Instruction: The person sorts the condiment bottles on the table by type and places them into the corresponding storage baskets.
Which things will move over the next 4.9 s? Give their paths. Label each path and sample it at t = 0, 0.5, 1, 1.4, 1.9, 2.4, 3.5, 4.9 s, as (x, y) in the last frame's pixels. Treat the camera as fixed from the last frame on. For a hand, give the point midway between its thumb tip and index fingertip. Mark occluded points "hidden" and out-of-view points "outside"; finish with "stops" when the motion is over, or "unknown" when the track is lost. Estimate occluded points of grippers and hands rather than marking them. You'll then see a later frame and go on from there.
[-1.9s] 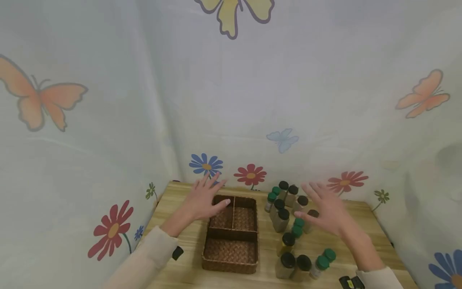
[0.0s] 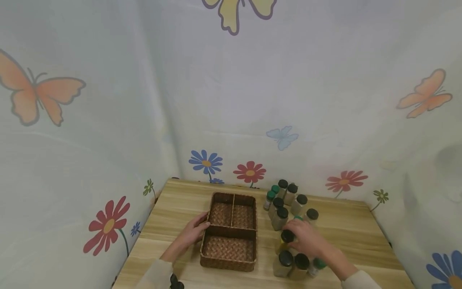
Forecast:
black-capped bottle of yellow spice: (284, 240) (282, 232) (282, 228) (277, 221) (253, 201) (247, 202) stops
right hand: (279, 234) (277, 224) (276, 219) (271, 211) (248, 194) (242, 194) (242, 196) (272, 244)

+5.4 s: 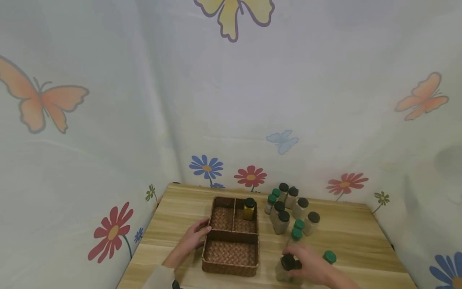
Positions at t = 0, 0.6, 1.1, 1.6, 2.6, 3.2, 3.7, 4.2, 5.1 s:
black-capped bottle of greenish-brown spice: (285, 267) (285, 268) (284, 263) (277, 241) (252, 217) stops
right hand: (278, 261) (279, 261) (277, 253) (272, 231) (248, 207) (244, 212) (243, 212) (250, 210) (294, 261)

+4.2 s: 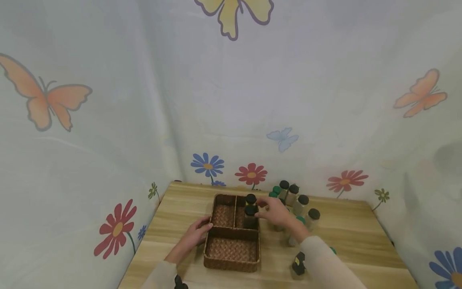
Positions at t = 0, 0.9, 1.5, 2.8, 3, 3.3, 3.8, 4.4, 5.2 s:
black-capped bottle of brown spice: hidden (300, 266) (301, 266) (260, 217) (256, 218) (252, 219) stops
right hand: (251, 207) (294, 257) (296, 260) (258, 211) (254, 212) (248, 213) (246, 218) (247, 218) (290, 226)

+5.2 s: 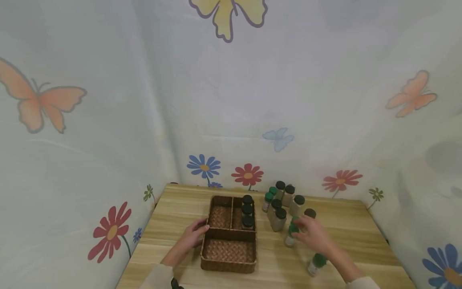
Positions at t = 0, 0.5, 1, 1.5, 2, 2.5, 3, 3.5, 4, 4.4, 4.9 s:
small green-capped shaker: (292, 234) (290, 235) (289, 236) (265, 215) (232, 202) (221, 201) (219, 203) stops
right hand: (286, 226) (286, 229) (283, 229) (262, 208) (229, 195) (216, 194) (214, 197) (226, 197) (272, 204) (287, 214) (289, 218)

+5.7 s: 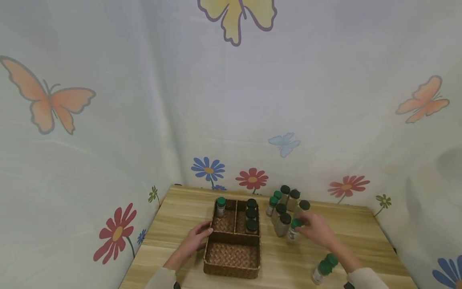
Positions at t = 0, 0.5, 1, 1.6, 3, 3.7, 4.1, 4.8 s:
small green-capped shaker: (294, 229) (270, 218) (240, 206) (232, 205) stops
right hand: (289, 222) (265, 211) (236, 199) (228, 199) (228, 202) (271, 218) (293, 235) (314, 259)

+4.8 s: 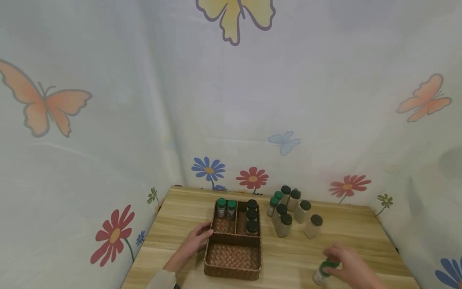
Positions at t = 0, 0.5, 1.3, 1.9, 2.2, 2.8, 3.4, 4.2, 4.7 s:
small green-capped shaker: (323, 273) (322, 272) (320, 273) (295, 250) (275, 236) (243, 220) (226, 216) (220, 216) (219, 217)
right hand: (315, 260) (317, 267) (314, 268) (289, 243) (269, 229) (240, 212) (222, 208) (214, 209) (214, 211)

